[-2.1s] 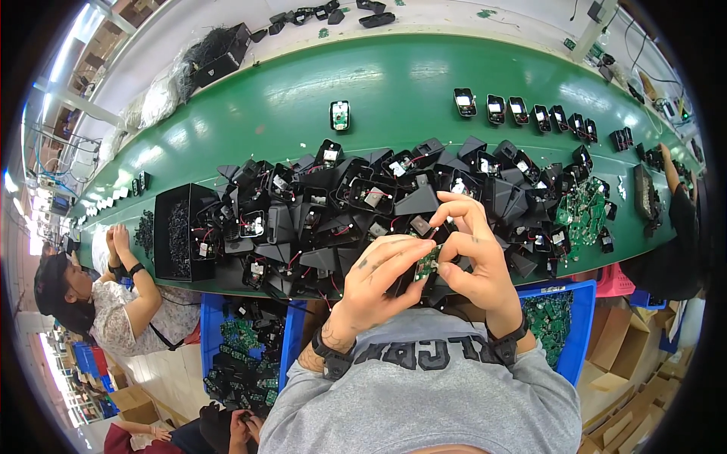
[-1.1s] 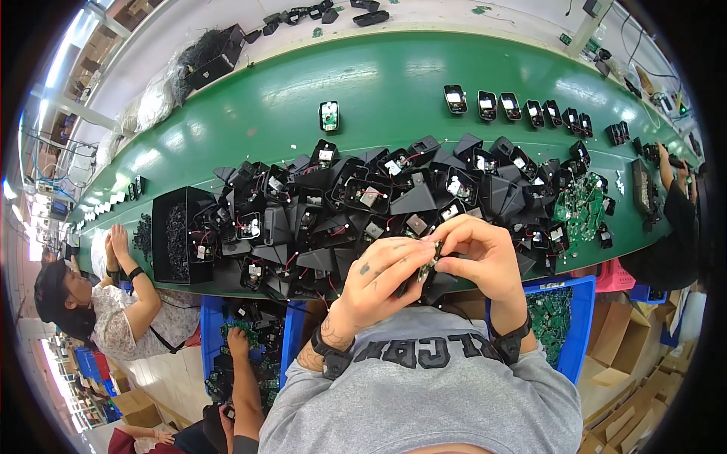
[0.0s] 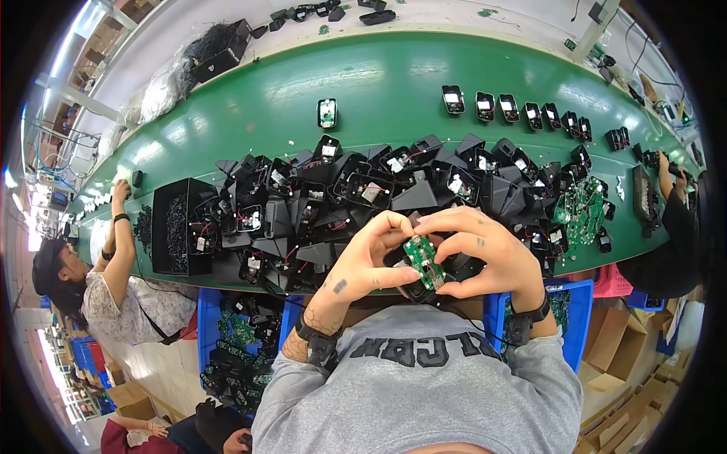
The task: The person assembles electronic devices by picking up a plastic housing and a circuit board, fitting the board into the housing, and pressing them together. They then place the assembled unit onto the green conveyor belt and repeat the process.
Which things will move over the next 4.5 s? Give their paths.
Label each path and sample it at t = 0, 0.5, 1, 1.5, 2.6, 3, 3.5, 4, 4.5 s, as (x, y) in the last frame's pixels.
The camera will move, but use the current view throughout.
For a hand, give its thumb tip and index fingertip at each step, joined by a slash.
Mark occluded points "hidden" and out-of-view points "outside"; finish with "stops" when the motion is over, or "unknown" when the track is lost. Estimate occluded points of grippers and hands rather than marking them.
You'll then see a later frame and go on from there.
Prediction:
black plastic housing: (407, 268) (420, 257) (419, 242) (421, 241) (357, 94) (332, 117) stops
green circuit board: (425, 262) (434, 251) (423, 245) (420, 241) (354, 94) (350, 98) (344, 103) (334, 112) (334, 112)
black plastic housing: (453, 100) (453, 100) (453, 100) (453, 100) (453, 100) (453, 100) (503, 89) (439, 231) (414, 243)
green circuit board: hidden hidden hidden hidden hidden hidden (561, 211) (489, 246) (446, 251)
left hand: (418, 278)/(410, 232) (426, 286)/(436, 235) (418, 251)/(419, 203) (427, 265)/(417, 205) (358, 102)/(362, 78) (374, 101)/(363, 93) (436, 87)/(431, 77) (426, 246)/(417, 195) (419, 272)/(413, 215)
right hand: (446, 286)/(444, 258) (437, 283)/(450, 247) (435, 274)/(428, 251) (434, 274)/(424, 245) (587, 197)/(589, 190) (591, 197)/(591, 196) (581, 214)/(576, 200) (498, 229)/(494, 208) (449, 231)/(442, 221)

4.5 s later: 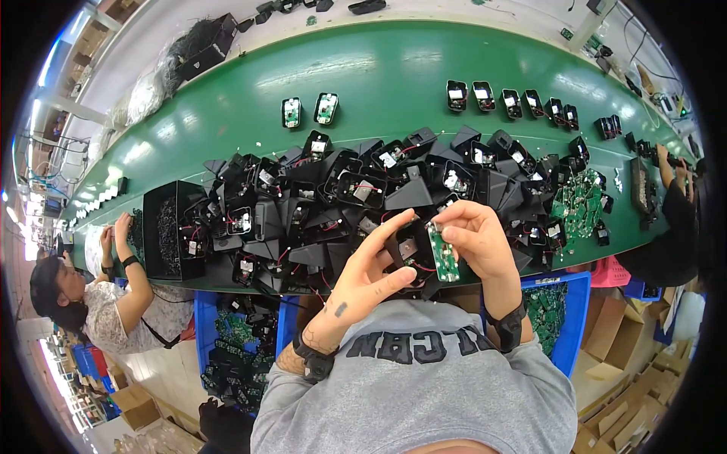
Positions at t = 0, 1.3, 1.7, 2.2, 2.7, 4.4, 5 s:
black plastic housing: (409, 247) (404, 237) (401, 252) (388, 254) (385, 258) (368, 255) (360, 267)
green circuit board: (443, 251) (423, 236) (427, 244) (413, 249) (409, 253) (387, 264) (373, 271)
left hand: (415, 275)/(408, 215) (419, 266)/(396, 208) (431, 273)/(407, 228) (419, 266)/(394, 227) (411, 267)/(389, 232) (398, 277)/(378, 212) (373, 293)/(359, 227)
right hand: (445, 231)/(438, 219) (441, 225)/(438, 205) (444, 228)/(447, 220) (429, 246)/(432, 235) (426, 264)/(429, 258) (420, 292)/(417, 257) (385, 299)/(382, 252)

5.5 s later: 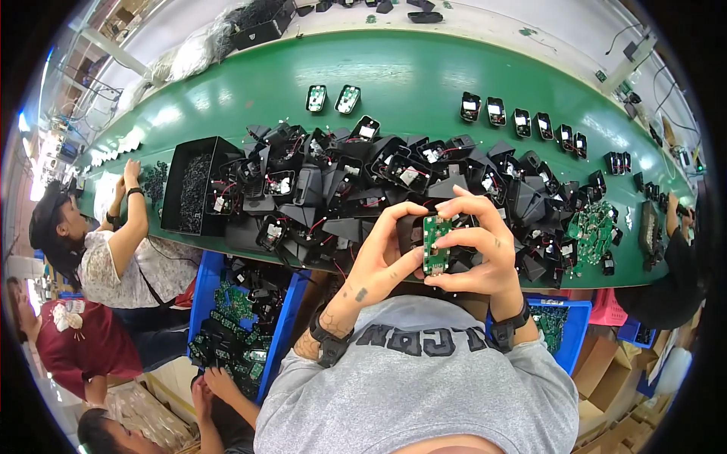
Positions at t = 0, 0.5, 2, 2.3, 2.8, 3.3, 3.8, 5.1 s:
black plastic housing: (418, 238) (434, 237) (447, 127) (383, 95) (370, 107) (351, 101) stops
green circuit board: (436, 245) (443, 242) (497, 131) (398, 93) (378, 105) (355, 101) stops
black plastic housing: (469, 108) (469, 108) (469, 108) (469, 108) (469, 108) (471, 105) (558, 117) (459, 238)
green circuit board: hidden hidden hidden hidden hidden hidden (583, 220) (590, 201)
left hand: (424, 253)/(422, 209) (434, 248)/(434, 204) (407, 133)/(430, 110) (369, 94)/(377, 83) (369, 107)/(368, 97) (447, 103)/(439, 97) (442, 108)/(445, 96) (421, 246)/(421, 214)
right hand: (430, 278)/(443, 240) (429, 277)/(440, 240) (560, 217)/(563, 202) (595, 219)/(599, 215) (597, 211)/(599, 209) (593, 225)/(597, 220) (577, 246)/(587, 236) (582, 210)/(595, 197)

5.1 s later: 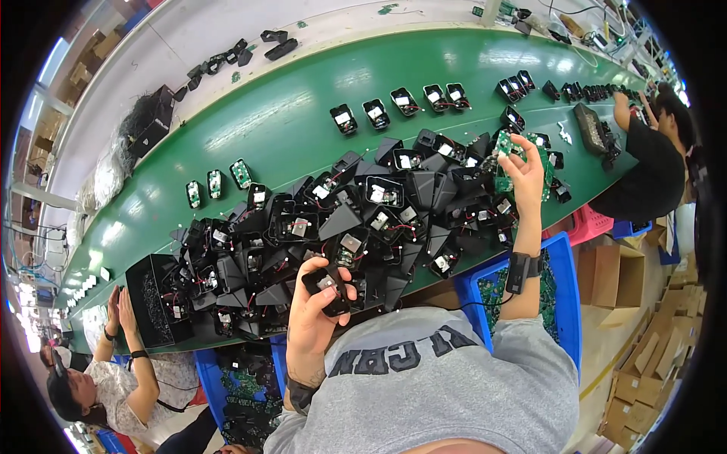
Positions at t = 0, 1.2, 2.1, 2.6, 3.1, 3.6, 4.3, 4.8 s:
black plastic housing: (327, 291) (314, 244) (216, 283) (209, 388) (253, 426) (285, 416) (371, 299) (485, 240)
green circuit board: (505, 146) (436, 120) (266, 153) (365, 196) (392, 295) (413, 252) (567, 230) (545, 235)
green circuit board: hidden (439, 130) (292, 189) (285, 281) (319, 327) (349, 317) (380, 273) (472, 231)
left hand: (330, 290)/(322, 259) (352, 233)/(341, 229) (282, 200)/(262, 191) (262, 282)/(244, 291) (308, 346)/(320, 370) (337, 335)/(341, 364) (358, 288)/(381, 286) (446, 237)/(476, 235)
right hand: (501, 160)/(509, 139) (448, 110)/(446, 112) (250, 123)/(291, 138) (332, 171)/(348, 150) (431, 347)/(382, 360) (428, 316)/(424, 316) (553, 229)/(556, 226) (538, 245)/(540, 233)

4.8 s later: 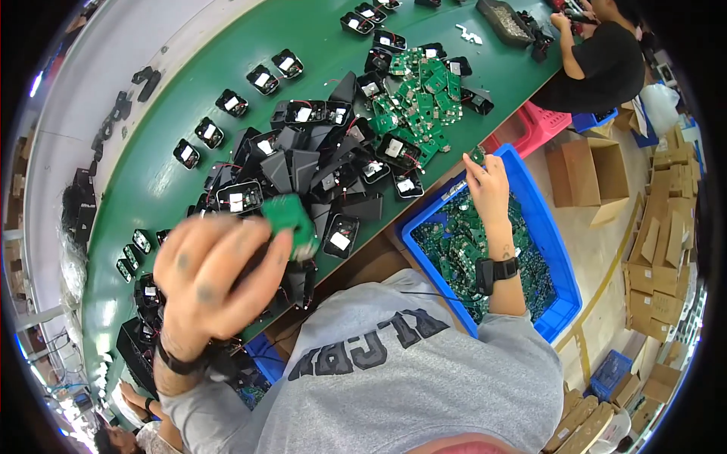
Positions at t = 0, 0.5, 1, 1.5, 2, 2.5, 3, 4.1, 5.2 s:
black plastic housing: (239, 267) (379, 61) (271, 240) (220, 287) (216, 282) (210, 280) (218, 292) (219, 296) (232, 302)
green circuit board: (477, 157) (474, 158) (415, 169) (252, 235) (230, 252) (236, 268) (228, 282) (227, 283) (235, 292)
left hand: (264, 244)/(285, 235) (378, 86)/(366, 73) (247, 228)/(276, 180) (235, 303)/(211, 262) (238, 288)/(206, 259) (213, 287)/(200, 260) (226, 302)/(204, 268) (235, 292)/(205, 275) (241, 292)/(216, 277)
right hand: (472, 171)/(469, 157) (469, 176)/(468, 152) (412, 187)/(419, 135) (262, 229)/(255, 212) (254, 250)/(237, 240) (257, 265)/(242, 267) (254, 273)/(239, 276) (242, 282)/(243, 277) (247, 289)/(238, 271)

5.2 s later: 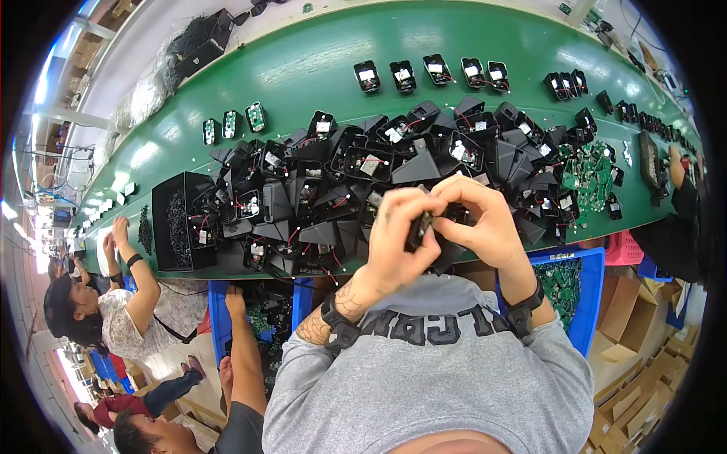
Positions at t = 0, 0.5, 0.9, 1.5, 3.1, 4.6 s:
black plastic housing: (416, 233) (421, 234) (421, 230) (430, 228) (442, 218) (278, 108)
green circuit board: (425, 226) (441, 234) (439, 236) (441, 232) (442, 218) (277, 105)
left hand: (423, 229)/(429, 201) (429, 252)/(423, 195) (436, 241)/(429, 190) (443, 251)/(436, 190) (451, 242)/(436, 179) (334, 87)/(325, 82)
right hand: (439, 231)/(444, 210) (450, 270)/(446, 223) (439, 279)/(444, 227) (437, 276)/(443, 225) (457, 222)/(448, 183) (595, 187)/(599, 177)

